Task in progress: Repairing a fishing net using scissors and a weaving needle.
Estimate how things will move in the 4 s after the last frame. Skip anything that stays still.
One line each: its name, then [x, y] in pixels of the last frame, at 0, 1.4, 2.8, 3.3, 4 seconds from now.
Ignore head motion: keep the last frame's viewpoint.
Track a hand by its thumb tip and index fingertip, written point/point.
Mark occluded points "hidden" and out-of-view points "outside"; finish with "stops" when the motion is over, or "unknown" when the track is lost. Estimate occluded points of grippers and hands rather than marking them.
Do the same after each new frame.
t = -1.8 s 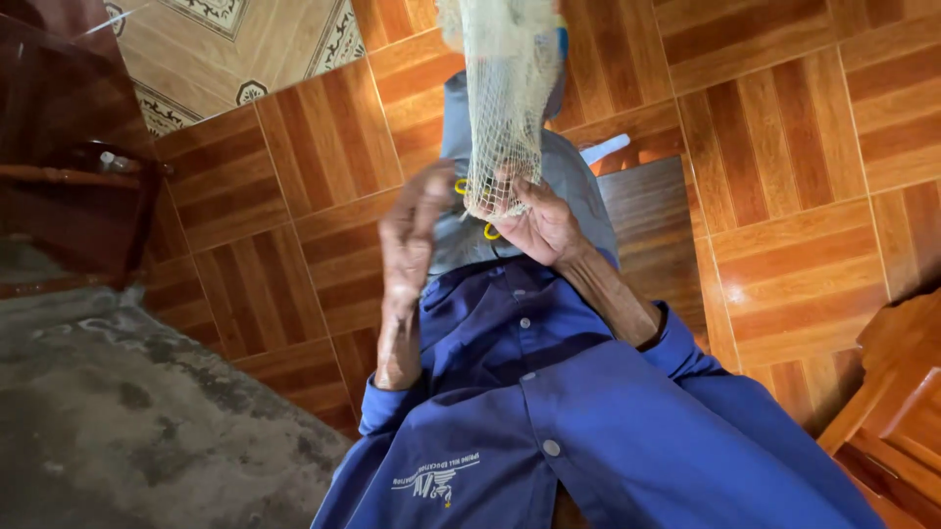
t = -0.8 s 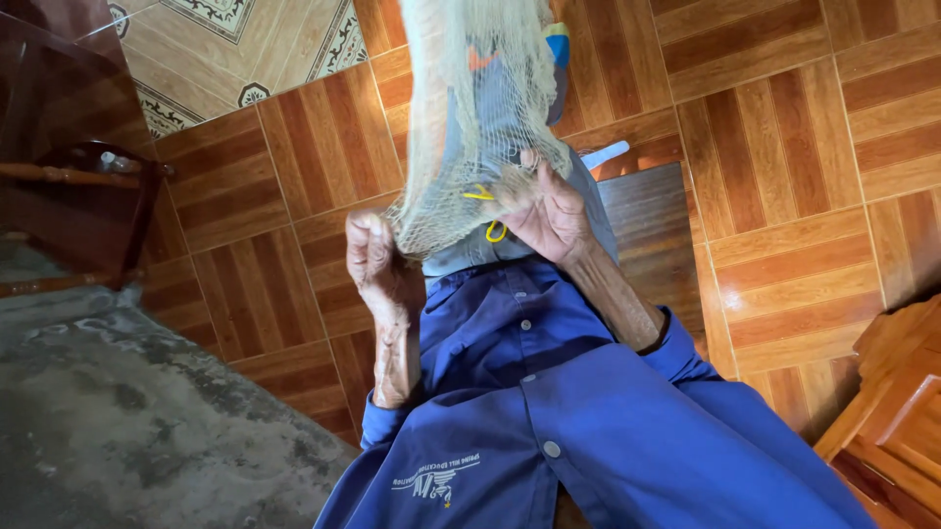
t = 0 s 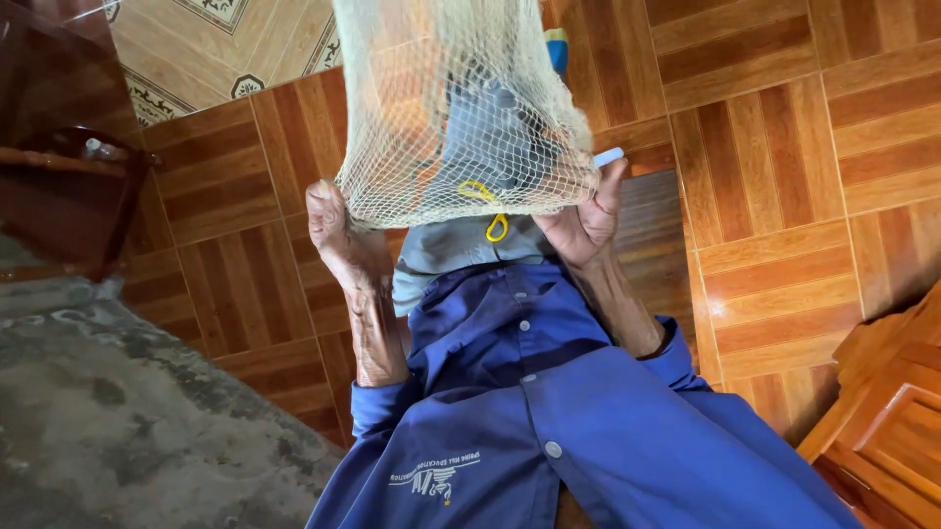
white mesh fishing net: [459, 125] [488, 77] [553, 79] [553, 64] [558, 61]
left hand: [330, 189]/[336, 198] [389, 147]/[395, 156] [427, 176]/[435, 187] [481, 221]/[479, 224] [514, 192]/[529, 174]
right hand: [621, 162]/[579, 145] [574, 131]/[541, 99] [577, 130]/[572, 116] [596, 125]/[574, 93] [600, 129]/[574, 106]

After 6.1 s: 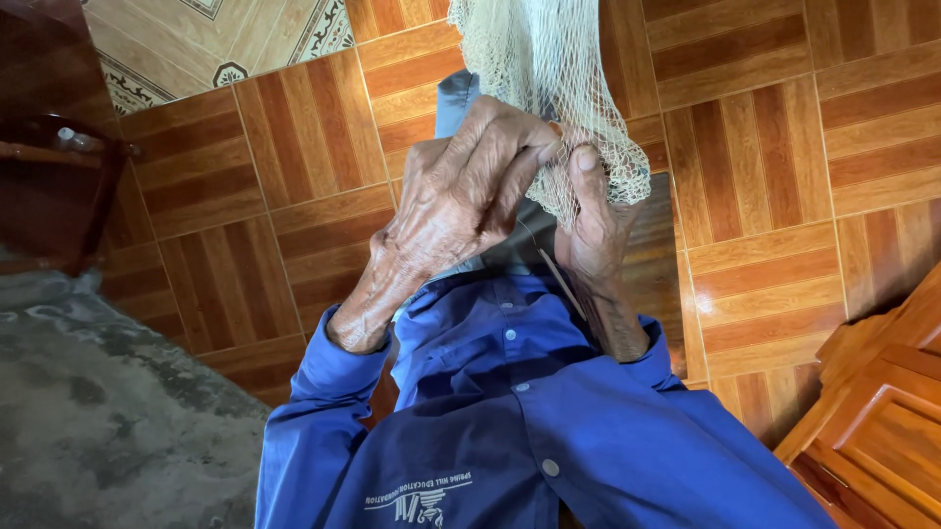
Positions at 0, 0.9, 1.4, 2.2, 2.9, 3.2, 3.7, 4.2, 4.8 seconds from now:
white mesh fishing net: [559, 88] [553, 109] [563, 112] [553, 110] [552, 101] stops
yellow-handled scissors: [465, 221] [465, 221] [465, 221] [465, 221] [465, 221] [449, 208] [420, 245] [407, 293] [440, 296]
left hand: [547, 152]/[556, 133] [517, 190]/[511, 169] [525, 154]/[532, 142] [480, 137]/[487, 163] [493, 217]/[495, 210] [480, 206]/[491, 200] [437, 257]/[454, 239] [438, 280]/[449, 254] [444, 306]/[448, 277]
right hand: [576, 150]/[584, 121] [583, 168]/[564, 144] [590, 167]/[576, 140] [584, 156]/[563, 137] [587, 153]/[578, 124] [577, 152]/[573, 124] [583, 142]/[574, 118] [582, 144]/[573, 124] [590, 143]/[573, 123]

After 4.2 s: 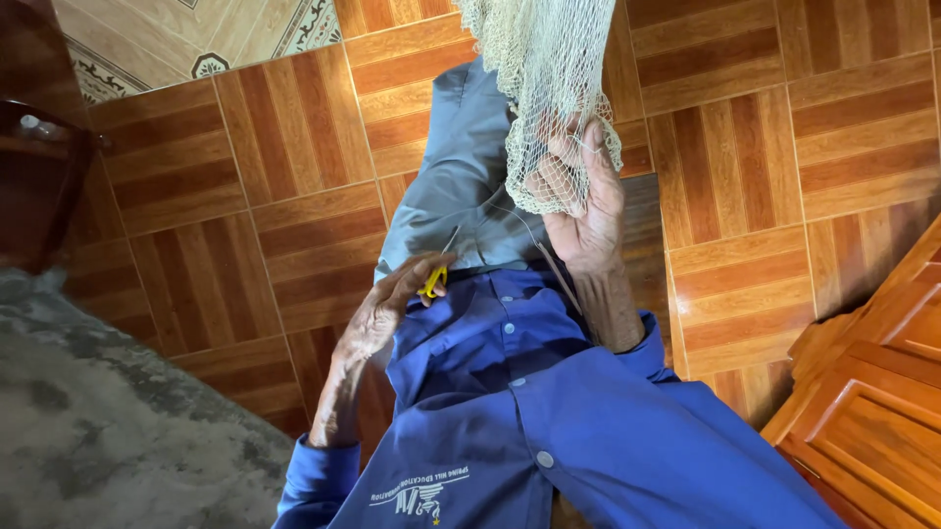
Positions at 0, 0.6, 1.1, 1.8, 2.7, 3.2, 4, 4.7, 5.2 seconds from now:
white mesh fishing net: [553, 96] [554, 95] [561, 94] [560, 98] [555, 90] [555, 91] [565, 82] [574, 66] [568, 61]
yellow-handled scissors: [440, 270] [457, 278] [409, 268] [605, 252] [618, 204] [602, 205] [488, 271] [477, 265] [467, 277]
left hand: [440, 273]/[450, 248] [443, 300]/[448, 271] [399, 290]/[409, 262] [573, 296]/[587, 245] [593, 244]/[605, 196] [589, 242]/[602, 201] [474, 275]/[486, 257] [479, 298]/[493, 281] [503, 143]/[520, 141]
right hand: [585, 140]/[576, 120] [592, 139]/[575, 119] [599, 137]/[578, 119] [597, 140]/[582, 119] [594, 148]/[580, 125] [591, 157]/[579, 133] [600, 140]/[601, 119] [623, 130]/[636, 110] [605, 140]/[625, 105]

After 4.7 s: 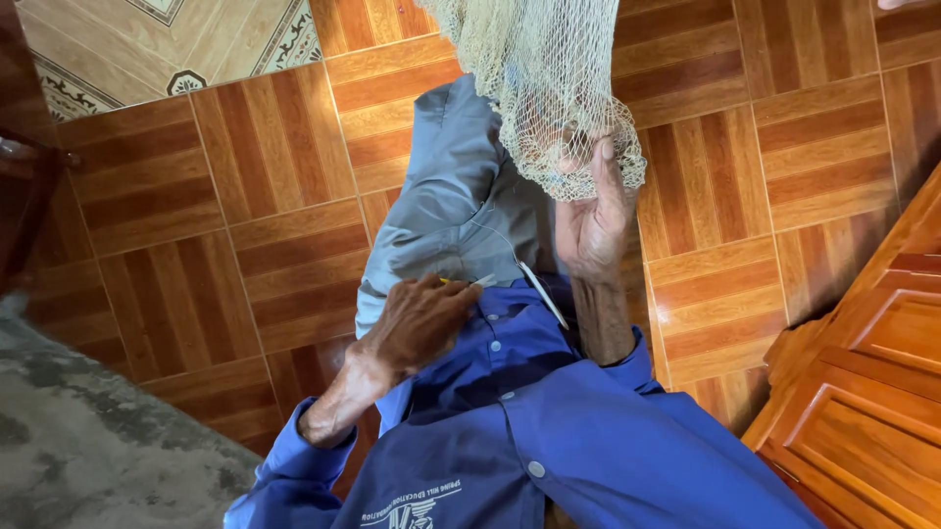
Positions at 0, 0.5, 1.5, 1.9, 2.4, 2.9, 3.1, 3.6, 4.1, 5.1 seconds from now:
white mesh fishing net: [553, 91] [547, 86] [529, 93] [534, 91] [532, 89] [524, 85] [528, 84] [533, 86] stops
left hand: [464, 316]/[478, 299] [486, 167]/[502, 163] [490, 153]/[492, 165] [490, 166]/[493, 175] [491, 162]/[494, 171] [495, 157]/[498, 169] stops
right hand: [601, 151]/[613, 133] [584, 161]/[603, 129] [599, 148]/[585, 109] [590, 174]/[592, 152] [577, 160]/[578, 147] [572, 161]/[573, 145] [578, 157]/[580, 143] [580, 158]/[585, 140] [582, 160]/[589, 141] [583, 166]/[588, 144]

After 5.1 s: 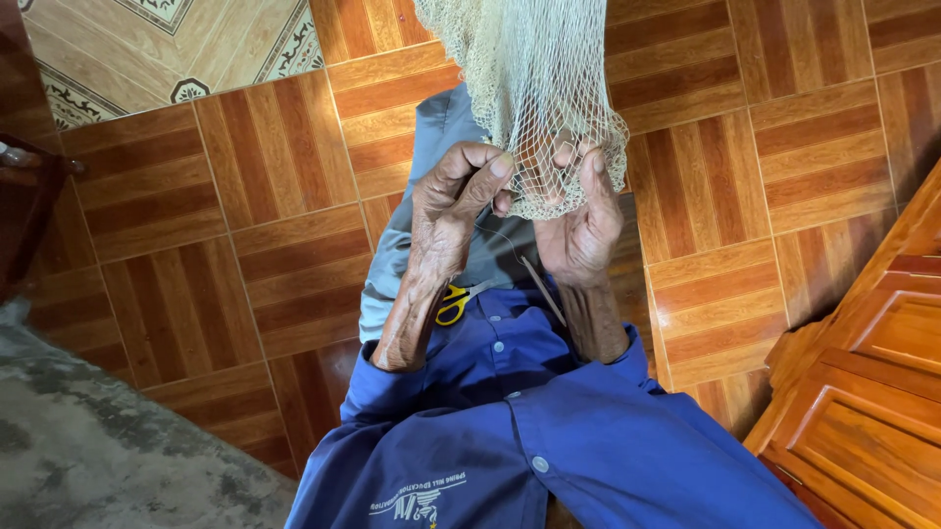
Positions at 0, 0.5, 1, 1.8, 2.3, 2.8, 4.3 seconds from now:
left hand: [502, 162]/[505, 170] [505, 167]/[507, 174] [504, 166]/[507, 174] [506, 158]/[508, 164] [504, 166]/[510, 168] [462, 232]/[465, 226] [452, 305]/[470, 274]
right hand: [584, 168]/[588, 146] [591, 162]/[586, 147] [590, 162]/[587, 142] [581, 163]/[585, 139] [581, 166]/[587, 140] [595, 173]/[594, 145] [565, 183]/[573, 150]

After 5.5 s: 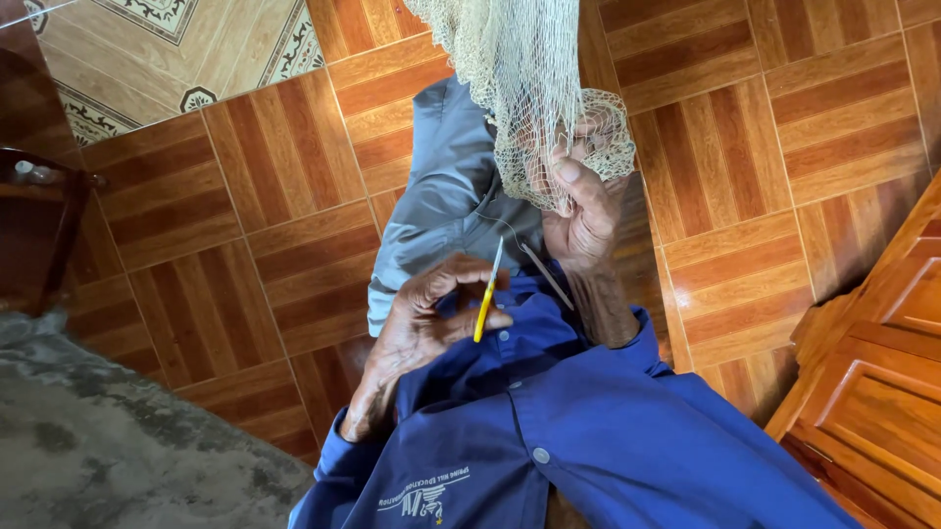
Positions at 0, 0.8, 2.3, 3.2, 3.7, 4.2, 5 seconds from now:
white mesh fishing net: [537, 91] [547, 95] [559, 121] stops
yellow-handled scissors: [488, 291] [513, 219] [522, 188] [526, 186] [516, 198] [521, 188] [523, 184]
left hand: [507, 320]/[505, 277] [513, 232]/[521, 205] [508, 212]/[521, 180] [504, 213]/[525, 176] [507, 221]/[517, 185] [508, 208]/[518, 175] [507, 203]/[520, 173]
right hand: [567, 174]/[587, 156] [552, 179]/[548, 158] [551, 184]/[567, 166] [563, 161]/[625, 126] [560, 159]/[613, 124] [560, 172]/[602, 143] [559, 178]/[561, 153]

